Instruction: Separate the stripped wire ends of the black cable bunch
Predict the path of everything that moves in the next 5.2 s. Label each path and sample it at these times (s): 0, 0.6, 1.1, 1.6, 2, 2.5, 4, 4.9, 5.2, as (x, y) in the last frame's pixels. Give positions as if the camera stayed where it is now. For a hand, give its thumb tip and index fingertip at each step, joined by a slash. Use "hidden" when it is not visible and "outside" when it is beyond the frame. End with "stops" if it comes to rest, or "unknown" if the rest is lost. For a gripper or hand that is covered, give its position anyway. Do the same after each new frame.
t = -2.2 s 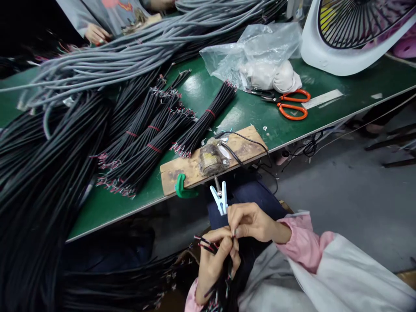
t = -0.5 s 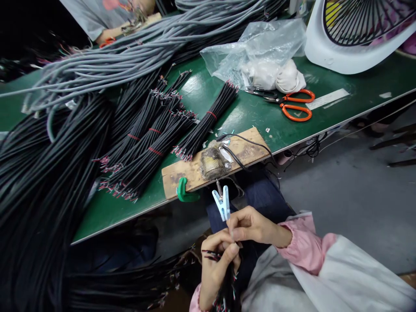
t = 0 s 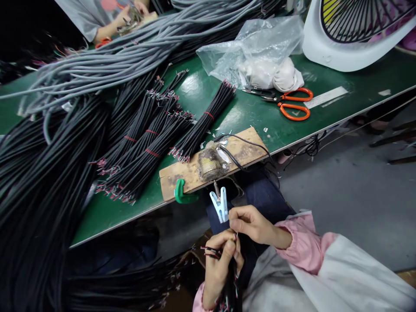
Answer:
black cable bunch with red band: (229, 284) (228, 283) (228, 285) (231, 286) (226, 295) (221, 286) (222, 294) outside outside
left hand: (233, 238)/(235, 252) (229, 231)/(232, 249) (227, 230)/(230, 248) (227, 229)/(230, 244) (227, 233)/(230, 247) (221, 243)/(223, 244) (233, 240)/(238, 250) (245, 257)/(245, 263) (247, 259)/(246, 256)
right hand: (230, 224)/(235, 231) (227, 229)/(229, 230) (229, 219)/(228, 221) (229, 229)/(230, 232) (225, 237)/(228, 233) (227, 198)/(224, 213) (232, 244)/(240, 244) (230, 260)/(233, 255) (233, 263)/(236, 260)

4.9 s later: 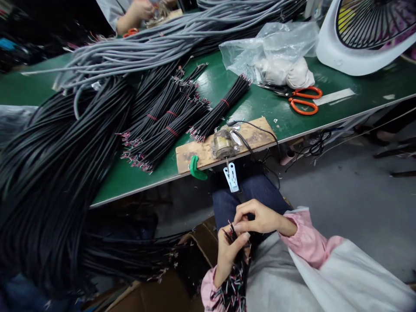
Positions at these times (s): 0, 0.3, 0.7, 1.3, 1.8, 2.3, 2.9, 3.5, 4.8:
black cable bunch with red band: (236, 276) (235, 276) (233, 275) (230, 275) (230, 275) (229, 274) (230, 274) (231, 266) (223, 230)
left hand: (246, 232)/(245, 239) (248, 234)/(246, 234) (241, 230)/(241, 238) (238, 224)/(238, 233) (238, 224)/(234, 234) (231, 226)/(235, 236) (236, 228)/(237, 234) (234, 225)/(238, 231) (233, 204)/(229, 209)
right hand: (233, 231)/(235, 229) (235, 233)/(237, 233) (230, 225)/(236, 227) (233, 218)/(236, 220) (233, 217)/(236, 220) (234, 218)/(235, 221) (234, 223)/(236, 222) (239, 218)/(237, 222) (232, 166)/(224, 181)

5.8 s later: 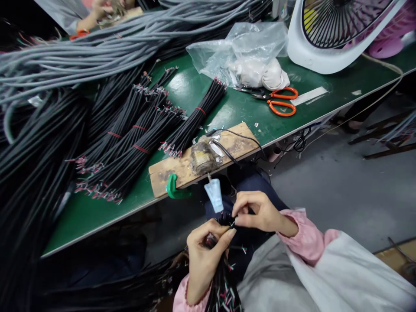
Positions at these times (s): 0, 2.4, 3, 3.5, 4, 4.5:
black cable bunch with red band: (222, 273) hidden (225, 282) (225, 277) (223, 272) (217, 266)
right hand: (233, 220)/(233, 217) (224, 306)/(241, 309) (229, 223)/(225, 225) (230, 221)/(227, 218) (223, 220)/(227, 223) (221, 187)/(218, 201)

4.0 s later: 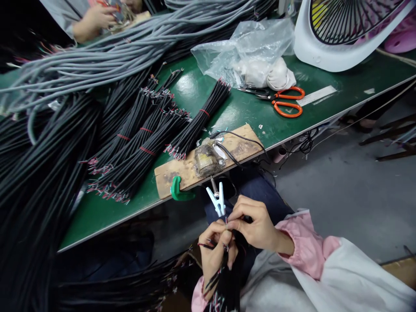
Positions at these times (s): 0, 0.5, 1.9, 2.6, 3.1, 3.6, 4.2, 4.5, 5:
black cable bunch with red band: (225, 277) (218, 271) (229, 295) (232, 290) (236, 289) (238, 290) (227, 280) (225, 276) (222, 262)
left hand: (226, 231)/(229, 240) (228, 233)/(227, 235) (247, 234)/(242, 244) (231, 242)/(237, 246) (235, 244)/(235, 253) (237, 242)/(235, 251) (231, 234)/(232, 243) (229, 238)/(229, 243) (224, 223)/(222, 228)
right hand: (225, 224)/(229, 227) (223, 191)/(221, 205) (227, 241)/(228, 238) (233, 230)/(234, 233) (236, 230)/(238, 235) (236, 237)/(234, 235) (231, 230)/(233, 233) (223, 195)/(220, 206) (217, 188)/(210, 206)

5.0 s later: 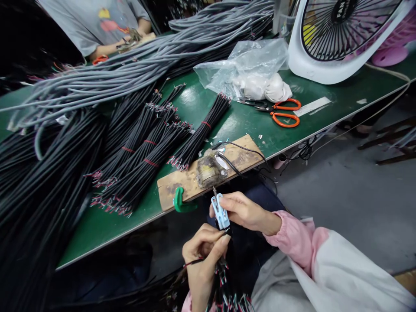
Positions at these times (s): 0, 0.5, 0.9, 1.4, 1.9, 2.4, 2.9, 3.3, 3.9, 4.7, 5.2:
black cable bunch with red band: (226, 277) (227, 283) (226, 306) (233, 301) (228, 270) (228, 281) (245, 303) (239, 297) (236, 291) (226, 277) (229, 293)
left hand: (227, 235)/(225, 240) (228, 241)/(226, 247) (233, 253)/(233, 266) (237, 258)/(233, 264) (229, 231)/(227, 239) (230, 239)/(228, 248) (253, 248)/(248, 255) (232, 252)/(234, 253) (237, 250)/(235, 254) (227, 234)/(225, 239) (234, 238)/(240, 258)
right hand: (220, 199)/(212, 218) (235, 201)/(229, 214) (234, 248)/(232, 251) (227, 212)/(227, 218) (217, 197)/(214, 213) (236, 201)/(230, 215) (232, 266)/(232, 260) (229, 238)/(234, 244) (231, 226)/(231, 229) (226, 193)/(219, 219) (232, 225)/(232, 226)

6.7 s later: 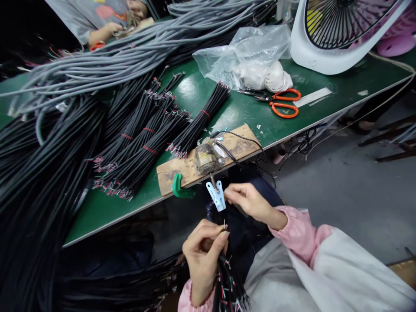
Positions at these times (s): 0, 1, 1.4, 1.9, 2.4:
black cable bunch with red band: (225, 273) (223, 254) (207, 259) (205, 267) (229, 234)
left hand: (225, 232)/(225, 232) (224, 220)/(224, 222) (185, 257)/(187, 253) (172, 255)/(178, 265) (201, 271)/(208, 267)
right hand: (222, 196)/(225, 205) (228, 178)/(219, 202) (228, 235)/(235, 240) (226, 254)/(225, 243) (248, 201)/(250, 206)

